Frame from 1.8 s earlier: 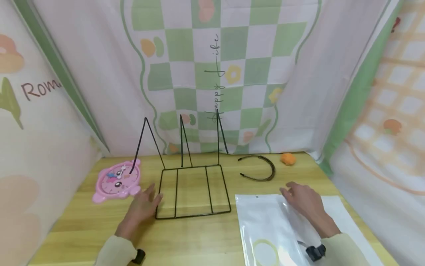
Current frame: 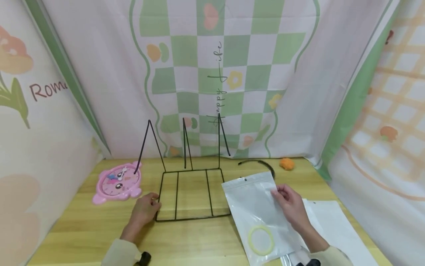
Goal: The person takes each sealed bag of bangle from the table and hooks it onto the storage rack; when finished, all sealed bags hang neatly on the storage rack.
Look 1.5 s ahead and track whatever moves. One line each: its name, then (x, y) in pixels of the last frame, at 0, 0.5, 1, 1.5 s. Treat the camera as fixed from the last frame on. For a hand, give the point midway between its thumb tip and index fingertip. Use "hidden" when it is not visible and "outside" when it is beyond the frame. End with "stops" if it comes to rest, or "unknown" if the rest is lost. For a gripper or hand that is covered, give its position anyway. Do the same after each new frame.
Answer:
sealed bag with yellow bangle: (260, 217) (247, 214) (229, 207) (211, 208)
right hand: (281, 191) (272, 186) (256, 182) (239, 184)

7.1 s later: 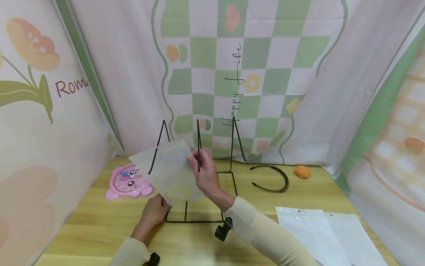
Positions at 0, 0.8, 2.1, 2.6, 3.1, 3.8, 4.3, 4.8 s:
sealed bag with yellow bangle: (169, 171) (169, 164) (169, 158) (168, 155) (169, 152) (169, 149) stops
right hand: (198, 157) (198, 154) (197, 147) (196, 144) (197, 141) (197, 138) (197, 137) (199, 141)

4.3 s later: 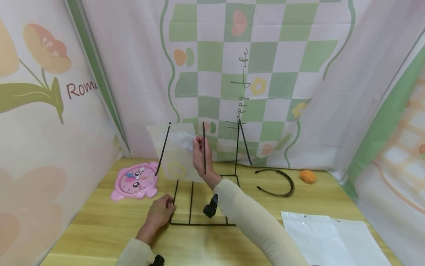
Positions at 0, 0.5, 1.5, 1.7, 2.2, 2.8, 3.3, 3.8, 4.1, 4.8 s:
sealed bag with brown bangle: (314, 240) (314, 240) (314, 240) (314, 240) (314, 240) (314, 240) (314, 240) (314, 240) (317, 248) (322, 247)
right hand: (203, 140) (205, 144) (244, 175) (254, 185) (289, 202) (331, 218) (352, 226) (344, 239) (345, 243) (345, 238)

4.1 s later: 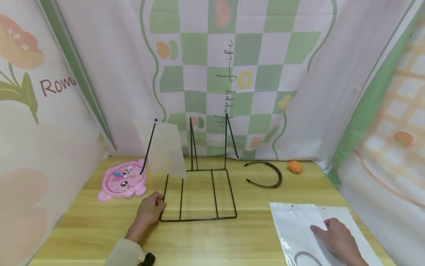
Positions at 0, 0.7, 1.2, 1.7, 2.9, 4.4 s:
sealed bag with brown bangle: (300, 236) (305, 234) (306, 232) (306, 229) (279, 219) (224, 199)
right hand: (329, 228) (329, 223) (332, 219) (331, 214) (304, 197) (254, 185)

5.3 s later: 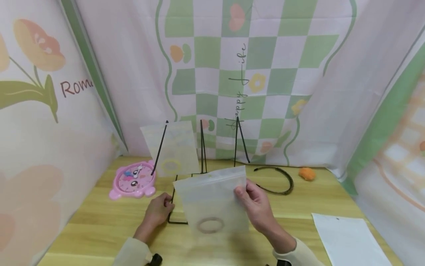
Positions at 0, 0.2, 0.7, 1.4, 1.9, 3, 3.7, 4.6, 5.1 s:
sealed bag with brown bangle: (212, 201) (208, 201) (204, 199) (205, 195) (205, 192) (204, 183) (203, 177) (203, 170) (203, 165)
right hand: (244, 187) (240, 186) (236, 184) (235, 180) (235, 176) (233, 170) (232, 165) (231, 157) (230, 152)

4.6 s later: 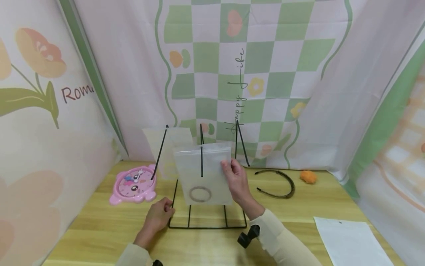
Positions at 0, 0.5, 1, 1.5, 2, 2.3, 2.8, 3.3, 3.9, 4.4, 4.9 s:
sealed bag with brown bangle: (203, 174) (203, 169) (202, 165) (202, 161) (202, 159) (202, 156) (202, 154) stops
right hand: (231, 161) (230, 156) (229, 152) (229, 147) (228, 144) (227, 142) (227, 141) (242, 148) (286, 173) (322, 189) (359, 210)

